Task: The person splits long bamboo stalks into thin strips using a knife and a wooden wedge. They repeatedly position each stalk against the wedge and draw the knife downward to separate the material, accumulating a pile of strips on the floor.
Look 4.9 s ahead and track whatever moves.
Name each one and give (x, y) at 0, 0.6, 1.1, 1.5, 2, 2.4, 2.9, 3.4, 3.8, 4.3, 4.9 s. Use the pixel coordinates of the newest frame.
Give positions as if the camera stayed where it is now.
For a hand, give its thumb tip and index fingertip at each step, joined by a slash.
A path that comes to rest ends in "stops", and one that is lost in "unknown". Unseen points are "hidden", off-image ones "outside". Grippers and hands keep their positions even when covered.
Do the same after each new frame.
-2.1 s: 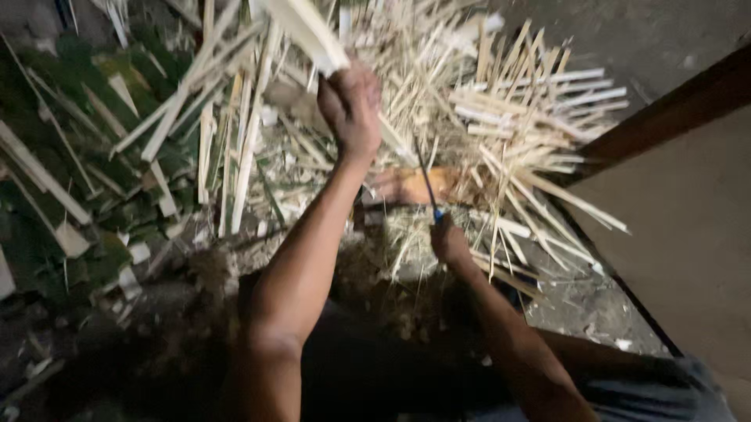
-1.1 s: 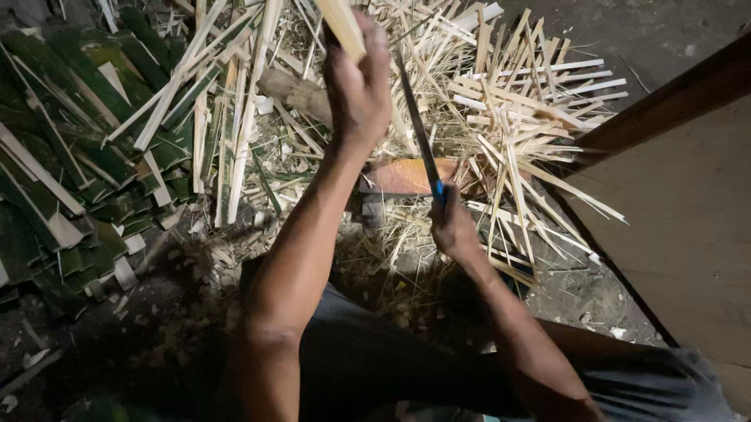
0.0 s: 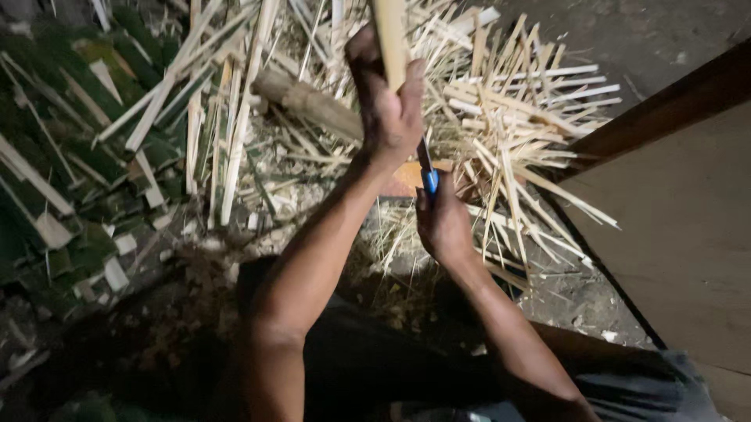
long knife with blue handle: (424, 156) (414, 160) (429, 162) (440, 182) (417, 161) (407, 171) (410, 188) (462, 203) (455, 206) (455, 195) (416, 114)
long bamboo slat: (394, 64) (381, 71) (403, 58) (468, 68) (405, 52) (375, 36) (364, 57) (341, 49) (403, 25) (407, 42) (359, 32)
left hand: (415, 69)/(391, 68) (402, 73)/(395, 50) (420, 66)/(419, 61) (483, 92)/(448, 82) (421, 59)/(418, 57) (397, 53)/(391, 53) (384, 55)/(380, 56) (335, 41)/(281, 7) (383, 51)/(382, 36) (421, 62)/(416, 43) (367, 42)/(393, 35)
right hand: (423, 193)/(433, 180) (419, 194)/(430, 188) (432, 207)/(445, 198) (439, 216)/(446, 208) (419, 193)/(431, 188) (412, 209)/(421, 204) (421, 237)/(428, 234) (462, 231)/(459, 236) (443, 244)/(460, 239) (446, 230)/(453, 232) (434, 217)/(436, 189)

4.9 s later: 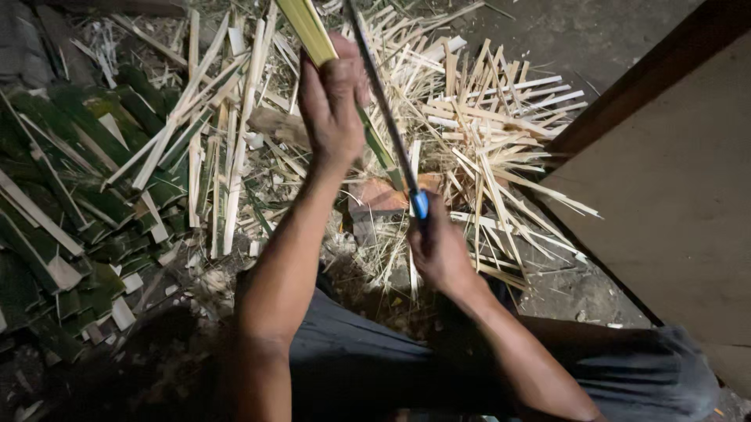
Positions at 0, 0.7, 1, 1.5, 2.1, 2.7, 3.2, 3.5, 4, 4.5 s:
long knife with blue handle: (392, 127) (378, 132) (389, 158) (423, 202) (393, 172) (393, 147) (385, 156) (390, 159) (394, 178) (415, 197)
long bamboo slat: (325, 59) (294, 42) (292, 42) (291, 63) (257, 60) (317, 48) (309, 52) (321, 58) (305, 55) (311, 44)
left hand: (332, 66)/(356, 59) (306, 52)/(326, 56) (300, 51)/(318, 55) (310, 63)/(316, 51) (256, 55)/(281, 67) (322, 50)/(341, 36) (319, 59)/(328, 37) (331, 64)/(339, 45) (321, 71)/(338, 73) (313, 54)/(326, 29)
right hand: (418, 221)/(419, 195) (405, 210)/(406, 192) (407, 208)/(416, 192) (431, 235)/(440, 222) (420, 233)/(426, 221) (419, 223)/(425, 209) (403, 219)/(407, 206) (408, 216)/(414, 203) (407, 229)/(415, 221) (424, 244)/(433, 244)

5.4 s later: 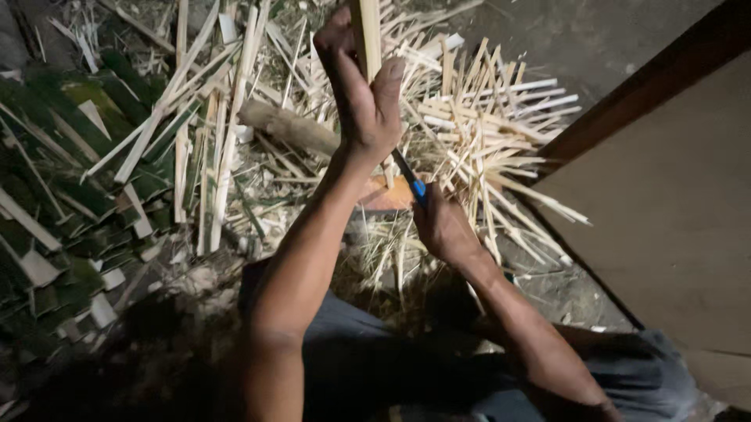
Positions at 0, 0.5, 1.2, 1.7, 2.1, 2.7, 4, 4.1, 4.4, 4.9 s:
long knife with blue handle: (405, 168) (417, 147) (405, 206) (408, 217) (408, 184) (401, 214) (229, 220) (215, 229) (201, 238) (193, 234)
long bamboo slat: (371, 64) (388, 56) (384, 78) (392, 75) (382, 84) (349, 99) (104, 182) (97, 186) (23, 174) outside
left hand: (394, 64)/(346, 24) (398, 63)/(376, 19) (396, 74)/(397, 53) (399, 92)/(403, 86) (396, 90)/(400, 89) (377, 138)/(373, 133) (204, 245)/(192, 250) (209, 252)/(191, 254) (132, 239)/(102, 242) (159, 247)/(156, 250)
right hand: (418, 204)/(423, 197) (423, 201)/(431, 193) (410, 223)/(419, 215) (413, 243)/(424, 234) (419, 232)/(425, 223) (407, 254)/(416, 252) (262, 278)/(266, 277) (258, 277)/(263, 273) (249, 277)/(252, 270) (239, 262)/(243, 259)

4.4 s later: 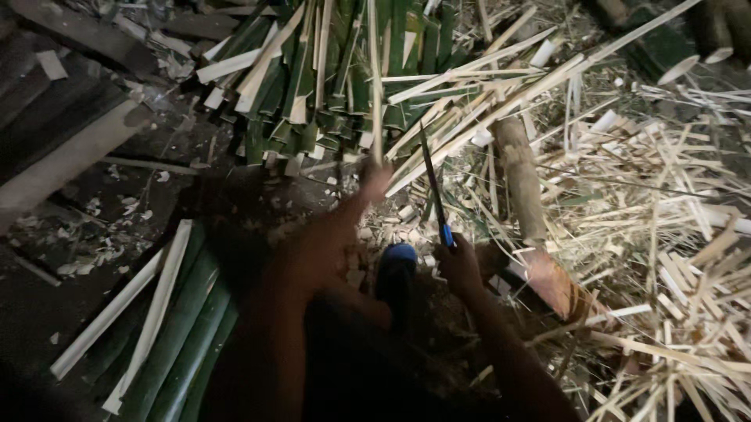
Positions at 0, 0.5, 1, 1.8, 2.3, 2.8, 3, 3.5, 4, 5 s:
long knife with blue handle: (435, 193) (422, 185) (433, 171) (492, 207) (566, 254) (579, 284) (623, 252) (617, 216) (607, 209) (568, 242)
long bamboo slat: (375, 76) (372, 40) hidden hidden hidden hidden hidden hidden hidden hidden
long bamboo slat: (522, 96) (522, 96) (498, 96) (522, 103) (562, 121) (593, 146) (628, 151) (582, 169) (571, 167) (557, 173)
left hand: (391, 157)/(374, 144) (385, 174)/(380, 174) (403, 190)/(406, 175) (437, 166)/(423, 151) (575, 122)/(558, 111) (645, 157)/(623, 125) (665, 192)/(668, 126) (634, 201)/(616, 200) (642, 191)/(606, 200) (612, 186)/(591, 197)
right hand: (436, 244)/(440, 242) (430, 229)/(431, 230) (432, 208)/(433, 210) (478, 245)/(479, 248) (533, 300)/(535, 302) (537, 322)/(543, 324) (570, 307)/(578, 302) (585, 274)/(583, 272) (573, 270)/(579, 272) (544, 284)/(557, 284)

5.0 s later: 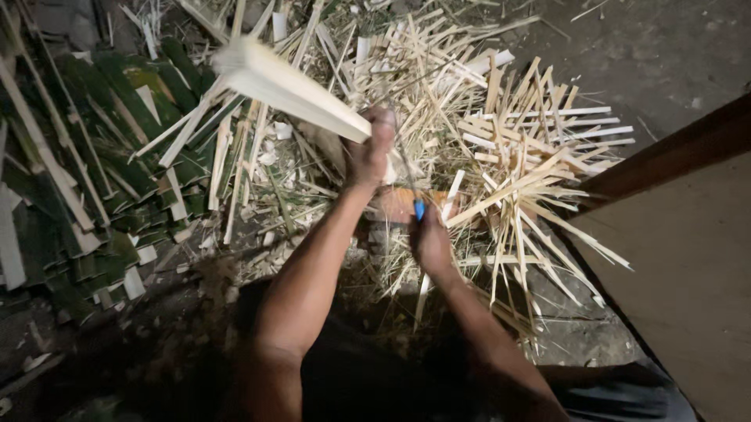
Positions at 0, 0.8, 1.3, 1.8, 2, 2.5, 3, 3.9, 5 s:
long knife with blue handle: (406, 173) (408, 165) (430, 202) (433, 152) (450, 141) (443, 128) (448, 147) (419, 149) (436, 203)
long bamboo slat: (350, 125) (325, 117) (321, 85) (369, 86) (392, 77) (408, 90) (404, 87) (363, 67) (377, 78)
left hand: (388, 119)/(382, 138) (353, 98)/(356, 128) (355, 86)/(360, 75) (392, 79)/(389, 55) (402, 85)/(409, 73) (425, 99)/(429, 99) (421, 103)/(424, 101) (375, 67)/(327, 34) (394, 96)/(393, 114)
right hand: (415, 223)/(424, 213) (422, 221)/(431, 215) (430, 227)/(433, 230) (447, 231)/(451, 215) (457, 224)/(456, 206) (455, 198)/(460, 190) (448, 201)/(459, 191) (432, 217)/(444, 210) (440, 250)/(449, 243)

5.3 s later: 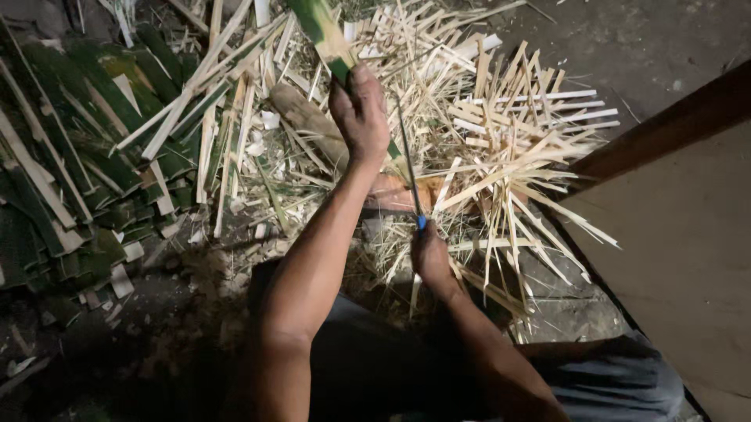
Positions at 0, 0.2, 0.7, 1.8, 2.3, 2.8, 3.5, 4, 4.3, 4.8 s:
long knife with blue handle: (411, 170) (418, 186) (394, 156) (402, 163) (393, 142) (420, 197) (422, 140) (407, 159) (403, 172) (412, 186)
long bamboo slat: (344, 70) (349, 68) (296, 68) (339, 67) (340, 54) (358, 45) (391, 45) (370, 52) (368, 53) (406, 47)
left hand: (361, 78)/(371, 93) (365, 80)/(370, 105) (316, 71)/(332, 92) (344, 68)/(350, 54) (347, 63)/(353, 48) (364, 67)/(350, 22) (387, 53)/(362, 14) (387, 63)/(372, 37) (385, 67)/(373, 42) (408, 64)/(401, 27)
right hand: (419, 238)/(427, 231) (428, 238)/(435, 228) (407, 215)/(417, 212) (416, 226)/(422, 218) (421, 225)/(426, 213) (428, 236)/(432, 231) (422, 185)/(432, 167) (418, 199)/(426, 185) (413, 202)/(419, 193) (414, 215)/(427, 209)

